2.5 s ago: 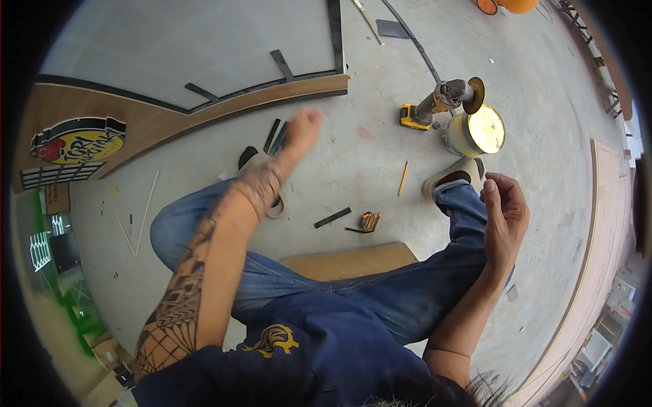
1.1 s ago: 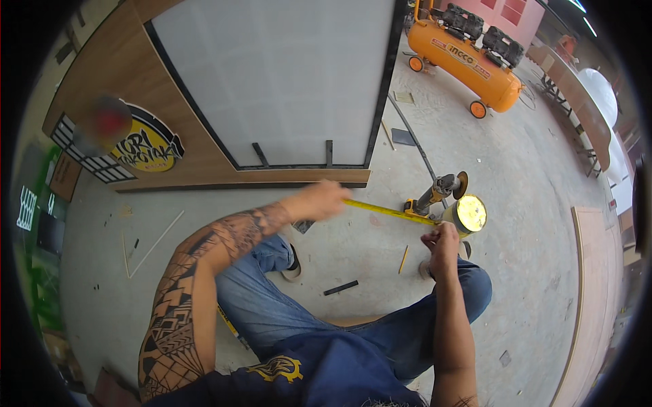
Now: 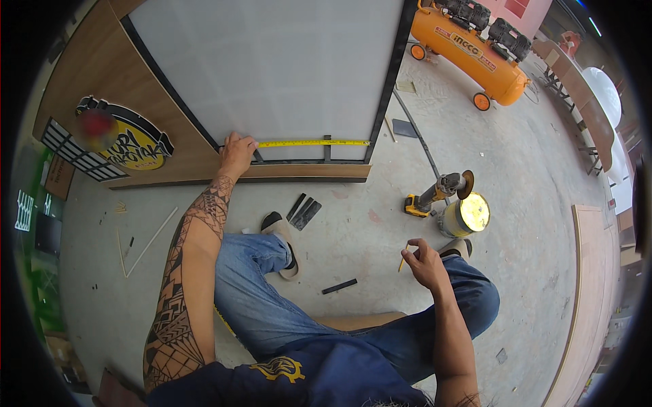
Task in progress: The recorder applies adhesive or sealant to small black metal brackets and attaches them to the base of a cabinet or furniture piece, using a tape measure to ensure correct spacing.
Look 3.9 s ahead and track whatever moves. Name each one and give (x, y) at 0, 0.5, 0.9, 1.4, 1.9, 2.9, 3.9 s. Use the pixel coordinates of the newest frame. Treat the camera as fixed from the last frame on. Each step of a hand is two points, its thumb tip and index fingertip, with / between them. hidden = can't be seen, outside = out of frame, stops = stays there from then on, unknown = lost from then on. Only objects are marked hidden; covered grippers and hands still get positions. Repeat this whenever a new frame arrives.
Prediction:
orange and black tape measure: (242, 149) (244, 148) (244, 148) (243, 148) (245, 147) (250, 167) (255, 167)
left hand: (257, 145)/(254, 145) (258, 144)/(255, 144) (257, 144)/(255, 144) (257, 144)/(255, 144) (258, 143)/(256, 143) (261, 166)/(258, 167) (267, 163)/(264, 162)

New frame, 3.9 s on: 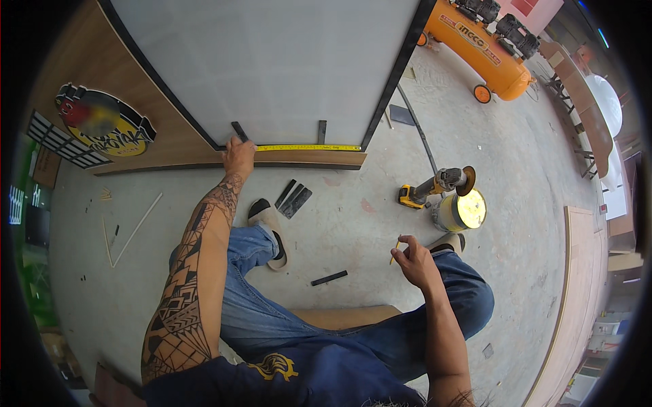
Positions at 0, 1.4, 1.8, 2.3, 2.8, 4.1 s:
orange and black tape measure: (242, 152) (433, 248) (434, 248) (429, 248) (428, 248) (417, 242)
left hand: (255, 147)/(251, 147) (417, 213)/(408, 206) (321, 154)/(316, 153) (320, 147)/(316, 149) (321, 147)/(316, 149) (388, 197)/(384, 191)
right hand: (395, 251)/(403, 241) (451, 228)/(438, 228) (459, 230)/(446, 230) (453, 228)/(440, 227) (452, 229)/(438, 228) (439, 223)/(426, 222)

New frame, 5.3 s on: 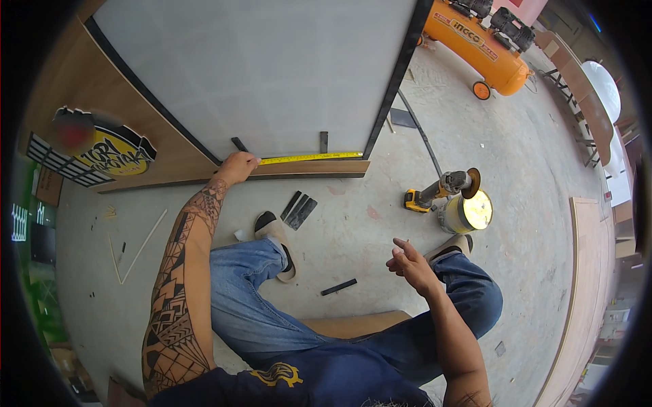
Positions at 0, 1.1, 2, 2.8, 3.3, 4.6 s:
orange and black tape measure: (246, 163) (248, 164) (237, 155) (238, 148) stops
left hand: (259, 159)/(254, 164) (261, 158)/(256, 160) (250, 150)/(244, 154) (252, 142)/(247, 145) stops
right hand: (395, 248)/(394, 242) (385, 184)/(388, 185) (338, 276)/(343, 274) (345, 283)/(349, 281) (345, 283)/(349, 282) (354, 155)/(362, 158)

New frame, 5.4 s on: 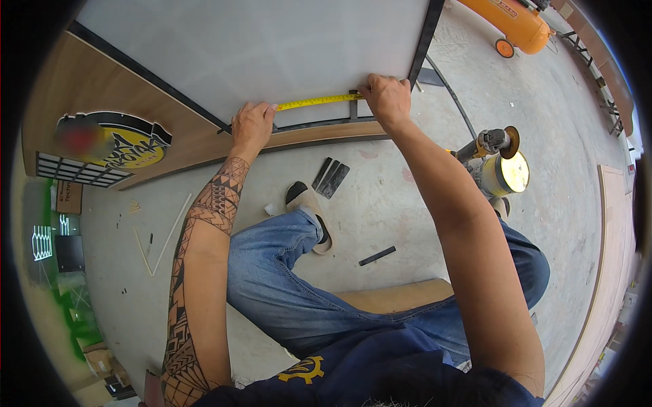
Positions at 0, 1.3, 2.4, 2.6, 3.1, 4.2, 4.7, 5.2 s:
orange and black tape measure: (259, 114) (267, 170) (273, 173) (319, 192) (351, 220) (361, 225) stops
flat black metal strip: (377, 255) (377, 255) (377, 255) (378, 257) (380, 256) (398, 228) (414, 240) (451, 235)
blue caulking gun with sealant tube: (259, 311) (259, 311) (259, 311) (259, 311) (259, 311) (259, 311) (252, 305) (154, 299)
left hand: (275, 106)/(269, 110) (283, 174)/(274, 176) (282, 184)/(279, 179) (331, 207)/(334, 193) (368, 228)/(358, 210) (293, 307)/(302, 306) (269, 308)/(275, 305) (180, 329)/(185, 317)
right hand: (362, 88)/(373, 90) (365, 119)/(372, 125) (396, 193)/(397, 201) (381, 251)/(382, 264) (385, 245)/(386, 255) (403, 200)/(386, 202) (425, 200)/(413, 199) (462, 185)/(445, 197)

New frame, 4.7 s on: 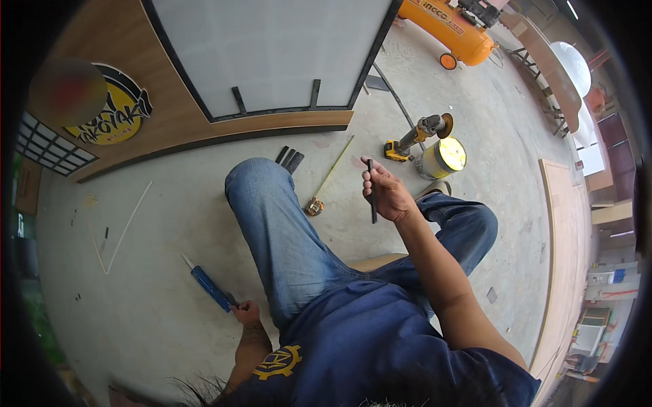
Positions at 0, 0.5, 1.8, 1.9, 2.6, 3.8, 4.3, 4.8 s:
flat black metal strip: (372, 190) (417, 182) (486, 186) (487, 186) (479, 182) (428, 183) (384, 164) (344, 135)
blue caulking gun with sealant tube: (213, 290) (117, 254) (384, 165) (384, 166) (366, 199) (293, 176) (184, 290) (222, 301)
left hand: (228, 303)/(234, 299) (141, 305)/(146, 290) (303, 235)/(304, 216) (302, 235)/(303, 217) (275, 261)/(276, 245) (194, 264)/(215, 249) (201, 318)/(204, 304) (242, 287)/(242, 289)
right hand: (378, 162)/(367, 163) (408, 150)/(394, 157) (457, 152)/(440, 156) (458, 153)/(440, 155) (457, 152)/(440, 154) (426, 164)/(410, 159) (414, 167)/(402, 168) (360, 146)/(354, 148)

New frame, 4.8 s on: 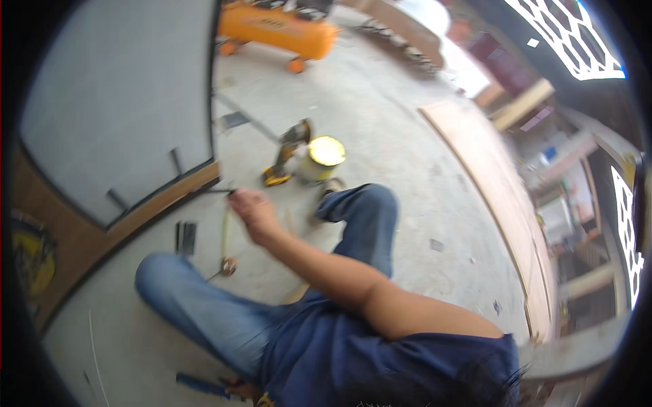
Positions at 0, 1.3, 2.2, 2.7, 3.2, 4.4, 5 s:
flat black metal strip: (217, 191) (273, 149) (279, 176) (284, 173) (273, 192) (203, 193) (198, 181)
blue caulking gun with sealant tube: (207, 386) (196, 371) (211, 378) (215, 367) (203, 391) (208, 369) hidden
left hand: (214, 364)/(215, 366) (107, 252)/(104, 254) (227, 366)/(233, 369) (240, 370)/(249, 365) (224, 374)/(217, 368) (200, 205)/(197, 194) (203, 183)/(192, 181)
right hand: (242, 188)/(238, 192) (306, 154)/(294, 154) (305, 173)/(301, 177) (310, 170)/(307, 173) (297, 188)/(292, 191) (213, 184)/(216, 193) (235, 174)/(238, 185)

